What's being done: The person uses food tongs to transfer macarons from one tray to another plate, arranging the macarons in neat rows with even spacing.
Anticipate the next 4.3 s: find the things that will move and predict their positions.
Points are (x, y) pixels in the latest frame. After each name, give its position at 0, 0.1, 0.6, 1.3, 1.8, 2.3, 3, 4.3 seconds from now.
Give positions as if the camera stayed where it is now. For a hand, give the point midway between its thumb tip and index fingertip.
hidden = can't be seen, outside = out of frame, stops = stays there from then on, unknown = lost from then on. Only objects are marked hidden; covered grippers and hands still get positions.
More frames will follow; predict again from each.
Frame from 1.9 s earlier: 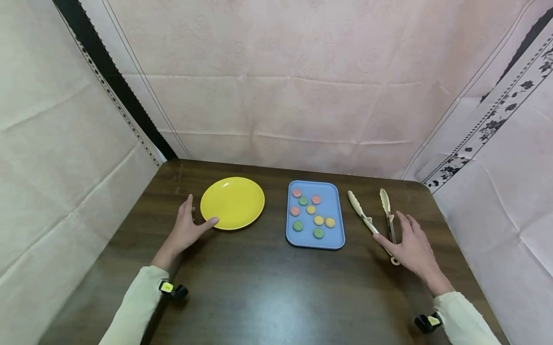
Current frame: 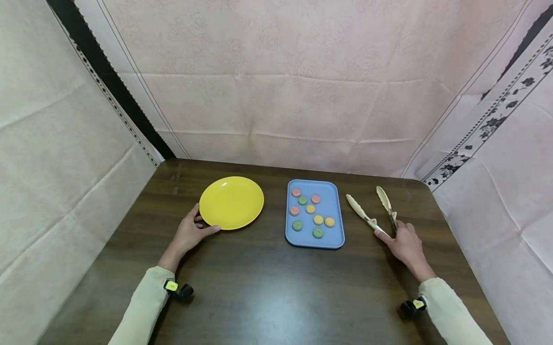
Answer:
cream-tipped food tongs: (379, 221) (381, 221) (398, 208) (390, 205) (372, 216) (361, 228) (354, 235) (351, 235)
right hand: (384, 227) (387, 226) (406, 217) (400, 215) (385, 226) (374, 237) (367, 246) (365, 244)

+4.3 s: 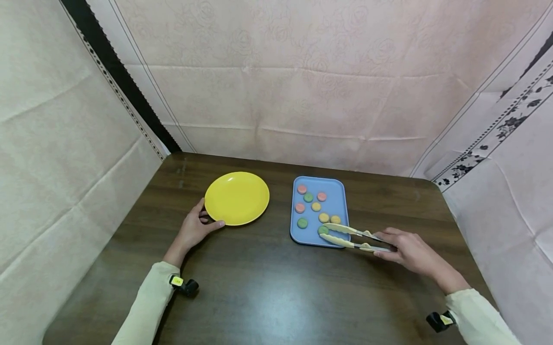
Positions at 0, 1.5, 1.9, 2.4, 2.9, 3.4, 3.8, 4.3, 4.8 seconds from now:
cream-tipped food tongs: (360, 239) (339, 198) (325, 189) (304, 179) (285, 175) (268, 179) (261, 182) (254, 186) (249, 189)
green macaron: (323, 230) (305, 186) (291, 178) (268, 172) (252, 169) (240, 173) (235, 177) (229, 181) (226, 185)
right hand: (371, 245) (353, 207) (339, 197) (317, 187) (298, 182) (281, 185) (272, 187) (263, 191) (259, 194)

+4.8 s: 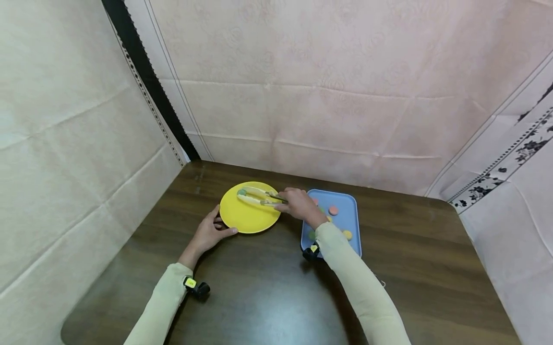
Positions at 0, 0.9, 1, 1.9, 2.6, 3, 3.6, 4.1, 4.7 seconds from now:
cream-tipped food tongs: (264, 197) (280, 191) (286, 191) (351, 212) (374, 236) (377, 243) stops
right hand: (273, 203) (289, 198) (296, 198) (364, 223) (388, 248) (390, 256) stops

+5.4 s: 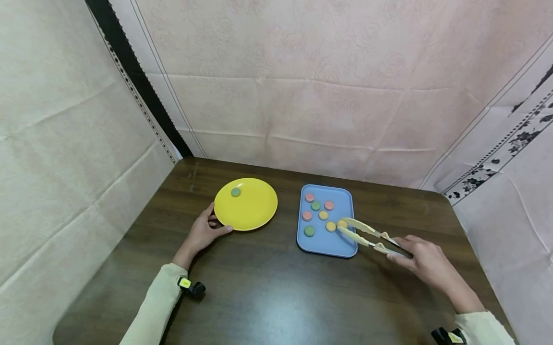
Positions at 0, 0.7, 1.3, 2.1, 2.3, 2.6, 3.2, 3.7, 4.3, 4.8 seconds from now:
cream-tipped food tongs: (374, 238) (361, 213) (333, 193) (303, 181) (295, 181) (285, 183) (273, 190) (268, 194) (269, 195) (292, 192)
yellow macaron: (342, 224) (329, 199) (302, 180) (274, 172) (268, 172) (258, 174) (249, 184) (244, 189) stops
right hand: (387, 248) (375, 223) (345, 203) (314, 191) (306, 191) (296, 190) (282, 196) (278, 200) (280, 200) (303, 199)

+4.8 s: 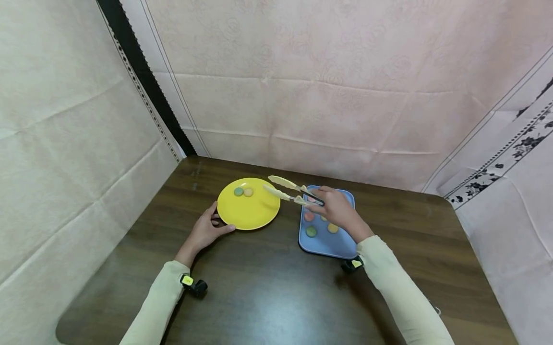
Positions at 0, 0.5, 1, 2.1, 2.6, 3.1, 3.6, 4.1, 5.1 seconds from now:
cream-tipped food tongs: (295, 193) (321, 204) (340, 221) (342, 245) (341, 244) (341, 241) (334, 225) (323, 208) (295, 191)
green macaron: (311, 231) (311, 231) (311, 231) (311, 231) (311, 230) (311, 226) (301, 210) (291, 196) (269, 182)
right hand: (306, 199) (333, 212) (352, 232) (355, 255) (354, 254) (353, 251) (347, 235) (336, 218) (305, 198)

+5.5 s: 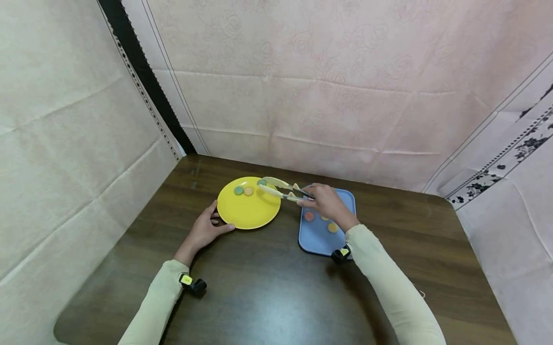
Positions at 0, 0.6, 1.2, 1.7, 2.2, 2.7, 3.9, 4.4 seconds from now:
cream-tipped food tongs: (288, 190) (283, 193) (293, 191) (321, 200) (355, 214) (365, 233) (364, 243) (363, 244)
right hand: (297, 197) (293, 201) (302, 198) (333, 207) (367, 224) (379, 244) (375, 255) (374, 254)

